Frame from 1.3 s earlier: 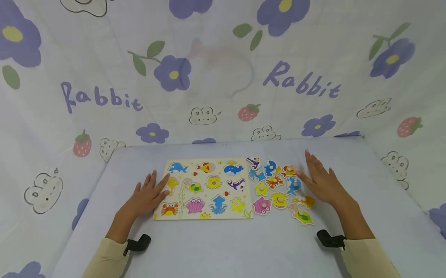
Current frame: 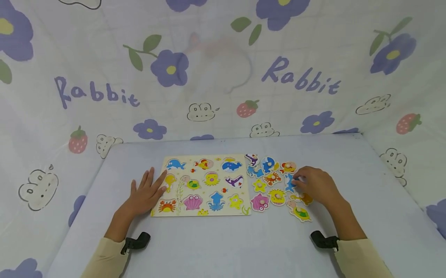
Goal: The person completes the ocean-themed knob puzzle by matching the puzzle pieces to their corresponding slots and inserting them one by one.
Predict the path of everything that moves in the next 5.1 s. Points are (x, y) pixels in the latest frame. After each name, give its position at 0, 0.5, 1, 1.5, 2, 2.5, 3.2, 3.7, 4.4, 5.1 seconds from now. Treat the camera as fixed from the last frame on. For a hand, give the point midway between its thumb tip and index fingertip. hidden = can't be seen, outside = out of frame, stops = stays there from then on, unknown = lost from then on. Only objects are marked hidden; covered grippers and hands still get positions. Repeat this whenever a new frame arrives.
light blue dolphin puzzle piece: (291, 183) (291, 183) (290, 183) (291, 182) (291, 182) (290, 179) (268, 174) (231, 170) (202, 168) (177, 165)
right hand: (291, 178) (291, 178) (290, 179) (291, 178) (292, 176) (290, 175) (267, 172) (235, 169) (206, 165) (186, 159)

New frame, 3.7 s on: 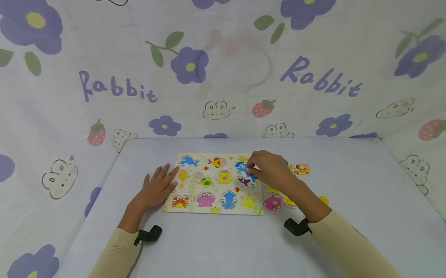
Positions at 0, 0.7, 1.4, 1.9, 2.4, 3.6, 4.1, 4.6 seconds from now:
light blue dolphin puzzle piece: (245, 170) (216, 166) (190, 162) stops
right hand: (249, 169) (219, 163) (199, 157) (196, 157) (195, 158) (201, 155) (227, 158) (253, 161)

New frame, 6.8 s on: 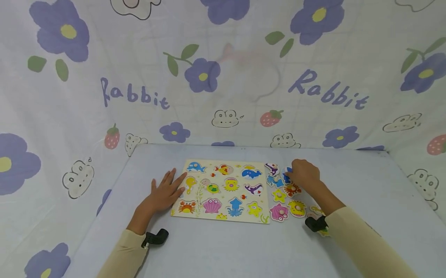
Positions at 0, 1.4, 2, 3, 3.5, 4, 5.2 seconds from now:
dark blue whale puzzle piece: (289, 175) (254, 170) stops
right hand: (288, 172) (259, 168) (254, 169) (251, 169) (251, 170) (252, 170) (276, 187)

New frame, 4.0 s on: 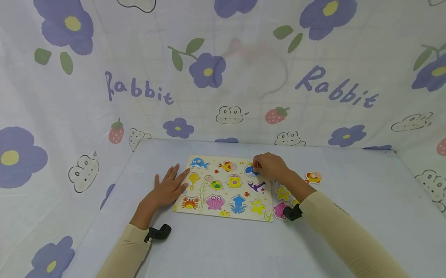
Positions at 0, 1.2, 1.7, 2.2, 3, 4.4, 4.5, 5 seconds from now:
pink shell puzzle piece: (281, 210) (281, 210) (281, 210) (282, 210) (282, 208) (278, 207) (277, 207) (273, 205)
right hand: (255, 168) (280, 186) (283, 196) (284, 201) (285, 204) (279, 201) (278, 201) (275, 199)

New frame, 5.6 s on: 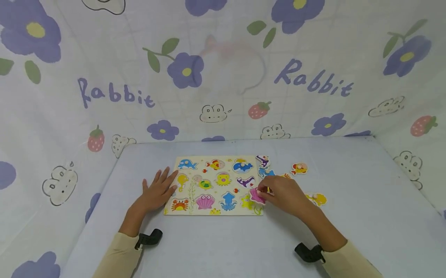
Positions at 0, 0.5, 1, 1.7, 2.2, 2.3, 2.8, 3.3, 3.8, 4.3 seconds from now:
pink shell puzzle piece: (257, 195) (240, 193) (216, 200) (204, 201) stops
right hand: (259, 190) (241, 188) (219, 193) (209, 194) (207, 194) (207, 195) (208, 195) (212, 183) (248, 183) (276, 186)

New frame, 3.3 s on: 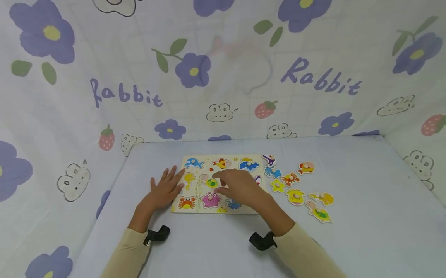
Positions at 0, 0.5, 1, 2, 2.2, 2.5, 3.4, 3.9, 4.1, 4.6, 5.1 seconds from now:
yellow pufferfish puzzle piece: (295, 198) (295, 198) (295, 198) (296, 197) (295, 197) (294, 196) (292, 197) (292, 197) (290, 197) (286, 195) (278, 190)
right hand: (219, 182) (255, 181) (282, 185) (292, 195) (292, 194) (290, 192) (288, 193) (288, 193) (287, 192) (283, 189) (276, 186)

